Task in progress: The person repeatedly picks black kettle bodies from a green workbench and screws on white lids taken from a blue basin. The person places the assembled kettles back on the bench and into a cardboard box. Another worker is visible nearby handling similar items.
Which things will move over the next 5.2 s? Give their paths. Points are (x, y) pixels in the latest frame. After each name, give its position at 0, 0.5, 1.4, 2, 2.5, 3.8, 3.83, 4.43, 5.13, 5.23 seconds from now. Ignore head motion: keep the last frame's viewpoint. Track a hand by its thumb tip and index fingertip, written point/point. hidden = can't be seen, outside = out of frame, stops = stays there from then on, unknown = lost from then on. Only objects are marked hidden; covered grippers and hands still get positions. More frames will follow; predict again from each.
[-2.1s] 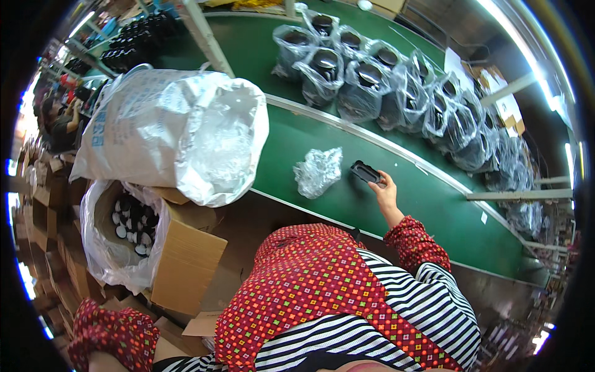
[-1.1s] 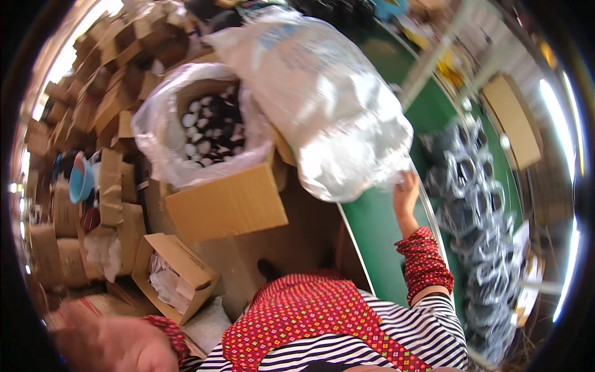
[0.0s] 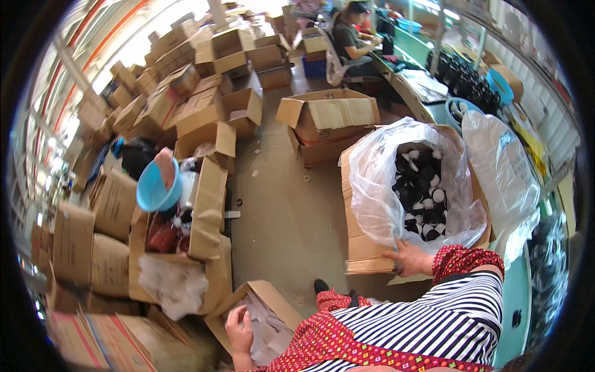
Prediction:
black and white kettle lid: hidden hidden hidden hidden hidden (471, 103) (472, 99) (479, 91) stops
black and white kettle lid: hidden hidden hidden hidden hidden (473, 115) (475, 111) (492, 97) (489, 92) (489, 92)
left hand: (246, 313)/(244, 308) (243, 281)/(242, 286) (281, 122)/(282, 125) (319, 112)/(317, 114) (407, 93)/(409, 96) (467, 85)/(464, 84) (468, 85)/(465, 84) (468, 92)/(472, 86) (465, 98)/(472, 98) (459, 108)/(467, 111)
right hand: (402, 275)/(382, 254) (364, 264)/(367, 255) (357, 144)/(373, 131) (360, 156)/(375, 166) (416, 118)/(421, 126) (468, 109)/(474, 116) (471, 105)/(476, 112) (487, 95)/(495, 98) (474, 113)/(479, 115) (465, 122)/(470, 121)

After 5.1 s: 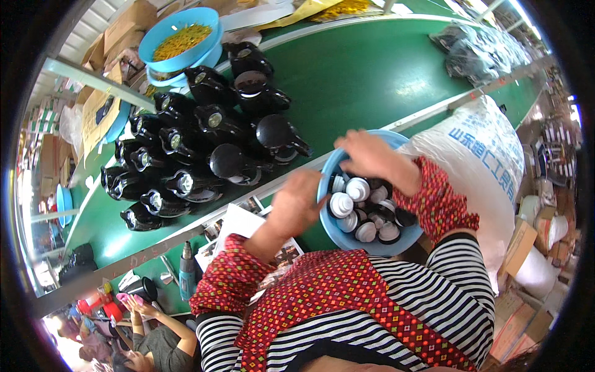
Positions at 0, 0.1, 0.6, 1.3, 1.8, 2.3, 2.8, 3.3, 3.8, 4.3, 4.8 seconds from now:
black and white kettle lid: hidden hidden (369, 176) (345, 154) (216, 110) stops
black and white kettle lid: hidden hidden hidden hidden hidden (207, 55) (204, 76) (201, 68) stops
black and white kettle lid: hidden hidden hidden hidden hidden hidden hidden hidden hidden (362, 178) (184, 127)
left hand: (320, 197)/(318, 173) (345, 216)/(343, 189) (347, 224)/(343, 212) (355, 224)/(357, 211) (366, 220)/(363, 216) (379, 209)/(376, 205) (385, 204)/(383, 202) (372, 225)/(372, 219) (354, 221)/(355, 215) (209, 184)/(184, 173) (182, 213)/(200, 204)
right hand: (339, 165)/(333, 145) (357, 192)/(345, 173) (374, 192)/(375, 173) (348, 171)/(349, 135) (225, 109)/(208, 103) (201, 62)/(212, 45) (212, 73)/(189, 70) (302, 126)/(289, 114) (359, 190)/(353, 166) (354, 189)/(350, 170) (186, 144)/(166, 123)

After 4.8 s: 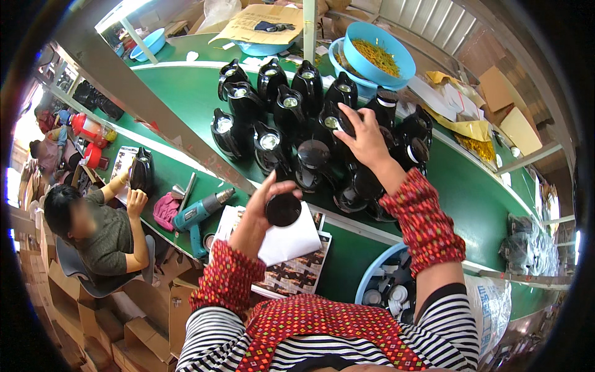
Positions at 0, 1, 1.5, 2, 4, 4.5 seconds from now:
black and white kettle lid: (283, 209) (267, 135) (276, 141) stops
left hand: (273, 173)/(290, 183) (270, 132)/(260, 120) (377, 275)/(392, 254) (385, 269)/(387, 261) (306, 49)/(298, 58) (315, 52)/(301, 50)
right hand: (337, 135)/(342, 106) (404, 276)/(413, 267) (377, 285)/(391, 270) (374, 286)/(375, 277) (348, 89)/(333, 78) (446, 102)/(443, 106)

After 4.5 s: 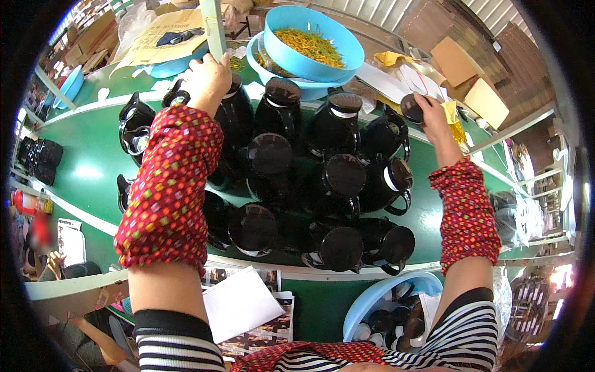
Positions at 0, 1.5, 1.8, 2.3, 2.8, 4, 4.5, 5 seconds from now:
black and white kettle lid: (227, 82) (235, 100) stops
black and white kettle lid: (414, 108) (403, 125) (402, 124) (404, 122) (404, 126) (413, 132) stops
left hand: (231, 55)/(213, 56) (259, 312)/(247, 292) (259, 312)/(247, 293) (258, 311)/(248, 292) (257, 313)/(247, 293) (257, 307)/(247, 288) unknown
right hand: (417, 93)/(412, 96) (414, 139)/(390, 113) (397, 126)/(404, 103) (396, 127)/(403, 111) (395, 126)/(407, 118) (401, 189)/(397, 149) (406, 188)/(401, 155) (388, 170)/(415, 167)

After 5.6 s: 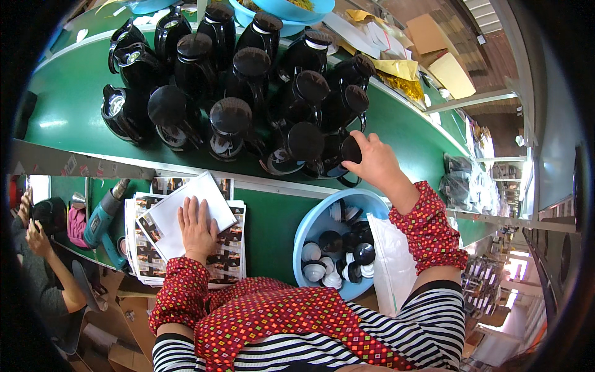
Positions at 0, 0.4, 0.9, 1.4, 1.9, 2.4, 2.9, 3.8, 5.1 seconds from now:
black and white kettle lid: (305, 141) (305, 141) (305, 141) (305, 141) (305, 141) (305, 141) (310, 142) (314, 146) (323, 147)
right hand: (347, 165)/(353, 134) (363, 166)/(351, 142) (360, 163)/(359, 133) (356, 160)/(359, 132) (351, 163)/(361, 131) (347, 154)/(366, 139) (303, 158)/(317, 122) (309, 165)/(310, 122) (293, 139)/(330, 128)

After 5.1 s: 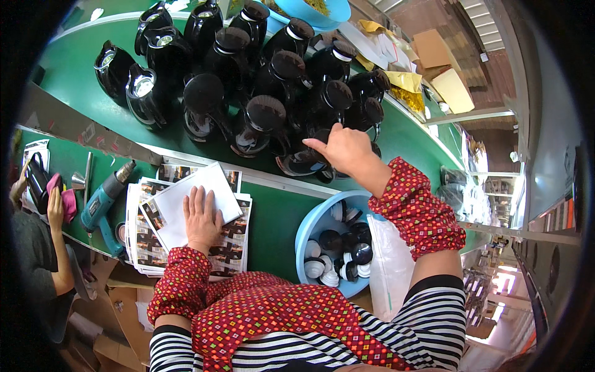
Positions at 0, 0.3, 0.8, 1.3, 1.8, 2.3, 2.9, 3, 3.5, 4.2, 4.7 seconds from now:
right hand: (306, 138)/(341, 130) (324, 97)/(342, 79) (332, 111)/(335, 81) (335, 103)/(342, 76) (333, 111)/(340, 84) (333, 47)/(357, 52) (353, 69)/(342, 46) (354, 69)/(341, 46) (339, 48)/(356, 55) (346, 65)/(351, 49) (328, 37)/(349, 34)

